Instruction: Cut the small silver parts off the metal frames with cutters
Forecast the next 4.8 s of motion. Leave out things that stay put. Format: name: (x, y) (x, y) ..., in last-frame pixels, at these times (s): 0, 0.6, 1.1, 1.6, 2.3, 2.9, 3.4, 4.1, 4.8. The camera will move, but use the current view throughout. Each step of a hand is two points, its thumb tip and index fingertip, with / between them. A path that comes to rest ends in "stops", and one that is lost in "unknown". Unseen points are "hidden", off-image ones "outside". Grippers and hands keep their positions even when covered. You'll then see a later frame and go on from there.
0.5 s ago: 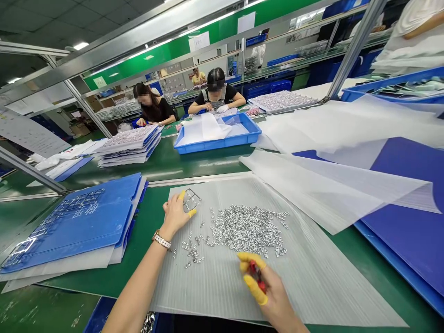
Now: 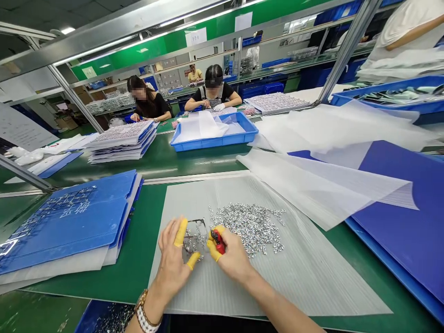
red-handled cutters: (218, 241) (187, 263) (229, 270) (208, 243) (202, 236) (202, 235) (197, 242) (195, 244) (198, 248)
square metal grid frame: (194, 237) (183, 234) (175, 240) (182, 246) (184, 246) (186, 244) (185, 242) (184, 244) (183, 241)
left hand: (197, 251)/(184, 220) (177, 234)/(181, 218) (158, 227)/(174, 215) (160, 229)/(187, 221) (164, 230)/(191, 221) (168, 229)/(191, 220) (165, 226)/(190, 218) (164, 228)/(189, 219) (160, 224)/(186, 215)
right hand: (212, 240)/(213, 243) (187, 264)/(188, 262) (225, 277)/(219, 246) (206, 251)/(207, 242) (199, 239)/(207, 235) (199, 240)/(208, 235) (195, 247)/(203, 238) (194, 251)/(203, 242) (197, 254)/(206, 246)

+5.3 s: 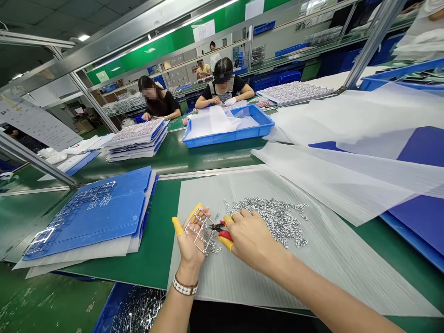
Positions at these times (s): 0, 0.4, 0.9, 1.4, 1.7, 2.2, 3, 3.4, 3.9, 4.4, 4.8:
red-handled cutters: (222, 230) (221, 229) (226, 228) (231, 207) (216, 237) (220, 235) (216, 235) (216, 235) (224, 226) stops
square metal grid frame: (199, 230) (202, 231) (202, 233) (220, 236) (208, 219) (205, 231) (205, 232) (206, 231) (209, 235) stops
left hand: (175, 215)/(200, 207) (179, 216)/(204, 207) (178, 220)/(200, 205) (233, 255)/(213, 214) (182, 213)/(194, 202) (183, 213)/(206, 209) (186, 218)/(207, 210) (187, 218)/(208, 211) (187, 218)/(212, 212) stops
right hand: (221, 236)/(229, 230) (221, 234)/(229, 228) (225, 232)/(230, 228) (219, 216)/(223, 213) (215, 238)/(211, 233) (218, 241)/(218, 233) (213, 240)/(219, 229) (215, 240)/(223, 233) (220, 229)/(231, 226) (222, 231)/(230, 226) (223, 232)/(231, 226)

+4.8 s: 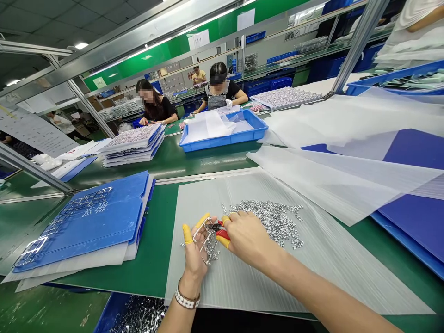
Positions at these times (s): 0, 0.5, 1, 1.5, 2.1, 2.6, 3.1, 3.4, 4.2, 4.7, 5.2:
red-handled cutters: (220, 228) (227, 236) (224, 236) (224, 242) (219, 244) (234, 235) (209, 223) (204, 227) (208, 233) (210, 234) (213, 231)
square metal grid frame: (205, 240) (204, 237) (206, 237) (201, 234) (203, 233) (176, 241) hidden hidden hidden hidden hidden
left hand: (185, 222)/(209, 215) (183, 218)/(207, 212) (184, 222)/(208, 213) (179, 219)/(203, 211) (182, 220)/(203, 211) (151, 233)/(174, 218) unknown
right hand: (221, 235)/(229, 229) (226, 241)/(234, 235) (224, 241)/(232, 235) (223, 246)/(231, 239) (218, 250)/(226, 242) (234, 239)/(235, 236) (211, 226)/(211, 224) (207, 228)/(207, 225) (210, 236)/(206, 233) (215, 236)/(214, 234) (216, 236)/(212, 233)

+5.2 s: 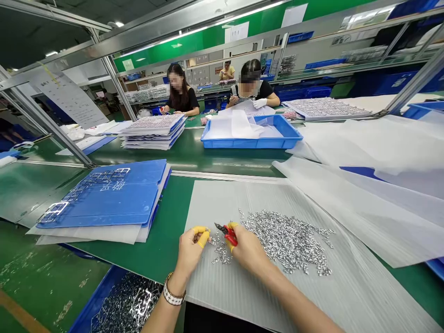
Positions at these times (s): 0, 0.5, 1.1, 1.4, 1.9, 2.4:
red-handled cutters: (229, 234) (229, 230) (237, 227) (240, 224) (243, 225) (250, 233)
small silver part: (210, 236) (218, 234) (224, 231) (227, 228) (230, 228) (234, 229)
left hand: (209, 232)/(210, 231) (217, 232)/(216, 232) (226, 233)/(223, 231) (228, 228)/(225, 227) (230, 226)/(228, 228) (233, 234)/(237, 232)
right hand: (231, 239)/(227, 235) (220, 240)/(221, 232) (227, 237)/(227, 230) (228, 231)/(231, 223) (229, 229)/(232, 223) (241, 233)/(240, 222)

